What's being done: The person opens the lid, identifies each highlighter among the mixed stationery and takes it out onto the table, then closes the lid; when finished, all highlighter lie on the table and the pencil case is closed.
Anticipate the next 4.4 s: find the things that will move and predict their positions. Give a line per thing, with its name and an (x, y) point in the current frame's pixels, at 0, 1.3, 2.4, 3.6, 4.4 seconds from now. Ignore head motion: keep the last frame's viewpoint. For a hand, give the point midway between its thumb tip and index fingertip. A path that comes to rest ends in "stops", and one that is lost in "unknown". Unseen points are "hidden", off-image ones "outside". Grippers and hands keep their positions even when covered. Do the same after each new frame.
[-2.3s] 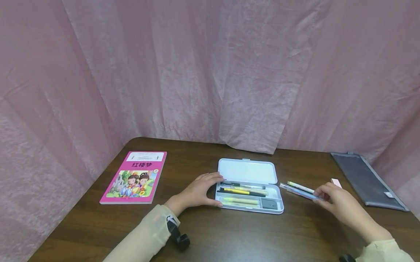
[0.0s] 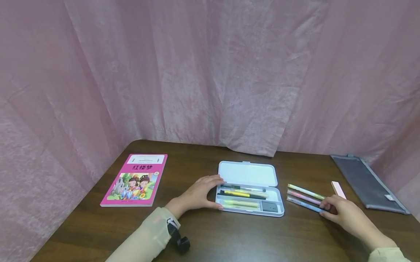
blue highlighter: (306, 205) (315, 208) stops
right hand: (318, 211) (296, 188) (261, 192) (258, 196) (258, 196)

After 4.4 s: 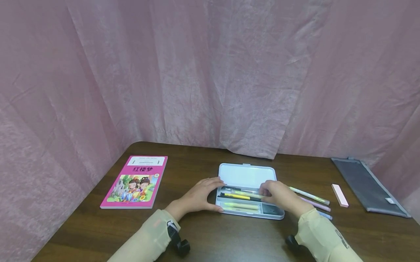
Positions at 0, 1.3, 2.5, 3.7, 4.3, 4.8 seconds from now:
pale yellow highlighter: (249, 194) (262, 189) (290, 195) (313, 203) (318, 208) (319, 208)
right hand: (259, 198) (272, 192) (299, 200) (327, 211) (331, 215) (332, 216)

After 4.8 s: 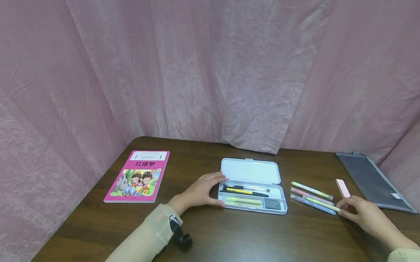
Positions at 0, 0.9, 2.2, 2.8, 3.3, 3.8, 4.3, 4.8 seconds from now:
right hand: (335, 212) (338, 211) (313, 183) (283, 184) (263, 195) (253, 202) (249, 208) (248, 210)

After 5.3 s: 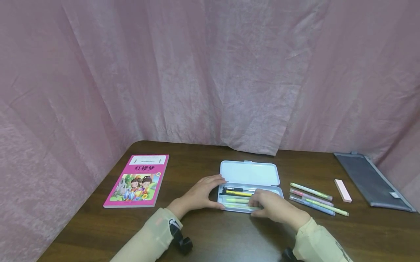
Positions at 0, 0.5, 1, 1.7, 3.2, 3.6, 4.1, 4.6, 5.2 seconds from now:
pale yellow highlighter: (241, 207) (242, 206) (242, 206) (245, 201) (274, 194) (283, 199) (294, 202) (303, 205) (309, 207)
right hand: (248, 211) (248, 209) (249, 207) (253, 203) (283, 198) (292, 202) (304, 206) (312, 210) (319, 214)

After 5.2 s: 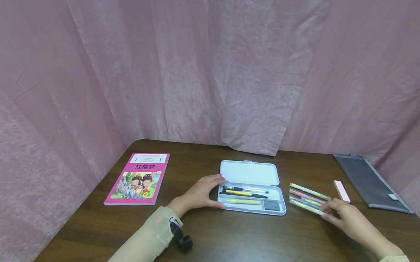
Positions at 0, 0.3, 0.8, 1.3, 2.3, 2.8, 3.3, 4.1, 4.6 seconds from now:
pale yellow highlighter: (308, 207) (308, 209) (309, 210) (310, 210) (315, 213) stops
right hand: (317, 214) (318, 215) (319, 217) (319, 217) (302, 194) (286, 191) (269, 192) (251, 201) (248, 202)

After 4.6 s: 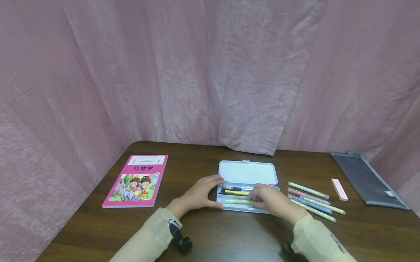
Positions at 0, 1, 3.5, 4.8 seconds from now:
pale yellow highlighter: (241, 202) (242, 204) (272, 193) (308, 209)
right hand: (247, 202) (247, 203) (286, 198) (319, 215)

